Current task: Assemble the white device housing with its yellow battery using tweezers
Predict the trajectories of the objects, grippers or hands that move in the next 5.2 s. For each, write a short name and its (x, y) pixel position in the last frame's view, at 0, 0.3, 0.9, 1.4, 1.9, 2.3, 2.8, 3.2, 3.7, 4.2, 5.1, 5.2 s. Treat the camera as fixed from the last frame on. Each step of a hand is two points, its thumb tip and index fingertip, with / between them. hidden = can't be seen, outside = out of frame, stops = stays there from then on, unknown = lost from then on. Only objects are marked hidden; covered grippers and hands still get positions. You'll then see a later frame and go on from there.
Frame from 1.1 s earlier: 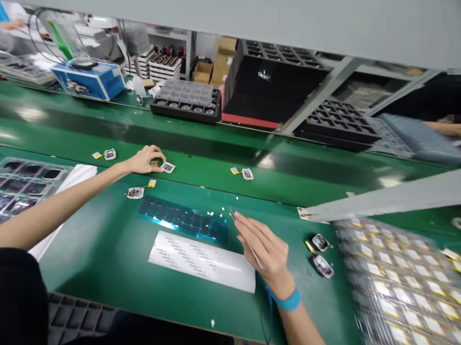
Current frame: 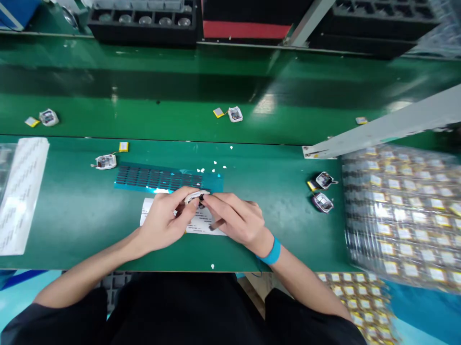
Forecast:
white device housing with yellow battery: (194, 197) (191, 198) (194, 210) (193, 209) (193, 206) (192, 205) (192, 208) (189, 213) (202, 214) stops
metal tweezers: (215, 223) (212, 207) (222, 208) (218, 218) (215, 211) (213, 213) (205, 221) (214, 205) (274, 228) (247, 232) (245, 233) (256, 232)
left hand: (198, 200)/(206, 199) (191, 195)/(195, 199) (205, 204)/(198, 207) (203, 201)/(198, 205) (197, 201)/(194, 196) (197, 200)/(191, 198) (198, 206)/(194, 201) (195, 209)/(190, 205) (205, 214)/(206, 215) (206, 213)/(208, 213) (202, 208)/(213, 208) (202, 208)/(212, 210)
right hand: (213, 207)/(201, 198) (220, 201)/(201, 200) (214, 199)/(204, 200) (210, 205)/(201, 200) (219, 198)/(200, 194) (218, 197)/(203, 195) (211, 208)/(197, 202) (193, 207)/(200, 208) (278, 212)/(241, 219) (242, 228)/(229, 230) (241, 232)/(228, 232) (252, 230)/(237, 229)

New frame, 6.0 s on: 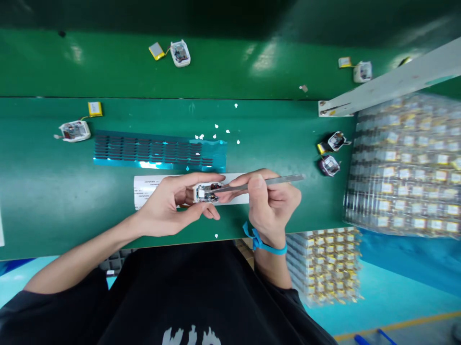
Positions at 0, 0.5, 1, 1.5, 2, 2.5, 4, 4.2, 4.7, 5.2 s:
white device housing with yellow battery: (207, 193) (205, 191) (205, 191) (204, 192) (204, 192) (196, 182) (156, 139) (159, 146) (176, 167) (178, 165)
metal tweezers: (256, 184) (253, 184) (250, 186) (250, 186) (248, 186) (250, 151) (247, 188) (213, 179) (219, 151) (216, 150)
left hand: (209, 205)/(224, 180) (208, 204)/(223, 179) (211, 205)/(223, 178) (209, 199)/(226, 180) (209, 200)/(223, 179) (191, 183)/(208, 177) (160, 145)/(161, 143) (162, 145)/(166, 151) (170, 172)/(185, 164) (166, 171)/(184, 162)
right hand: (250, 176)/(229, 185) (246, 176)/(224, 180) (246, 176)/(224, 183) (247, 176)/(224, 183) (243, 175)/(222, 181) (234, 155)/(218, 155) (214, 176)/(195, 173) (206, 175)/(187, 165) (209, 152)/(197, 149) (204, 147)/(192, 145)

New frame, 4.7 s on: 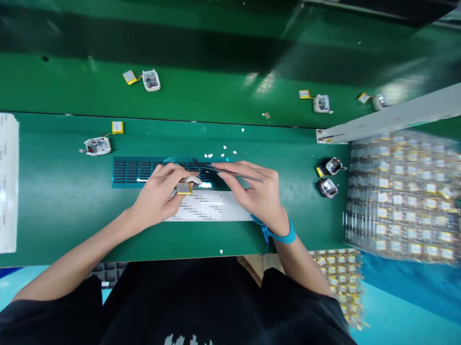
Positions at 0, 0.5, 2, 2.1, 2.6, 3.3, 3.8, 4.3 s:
white device housing with yellow battery: (189, 183) (189, 181) (178, 179) (178, 179) (182, 185) (184, 188) stops
metal tweezers: (230, 172) (227, 171) hidden (230, 227) (223, 220) (223, 222) (225, 220) (234, 224)
left hand: (182, 188)/(197, 181) (178, 186)/(196, 178) (184, 181)/(179, 180) (183, 183)/(182, 185) (180, 187)/(189, 186) (180, 191)/(192, 183) (184, 186)/(194, 178) (181, 179)/(192, 182)

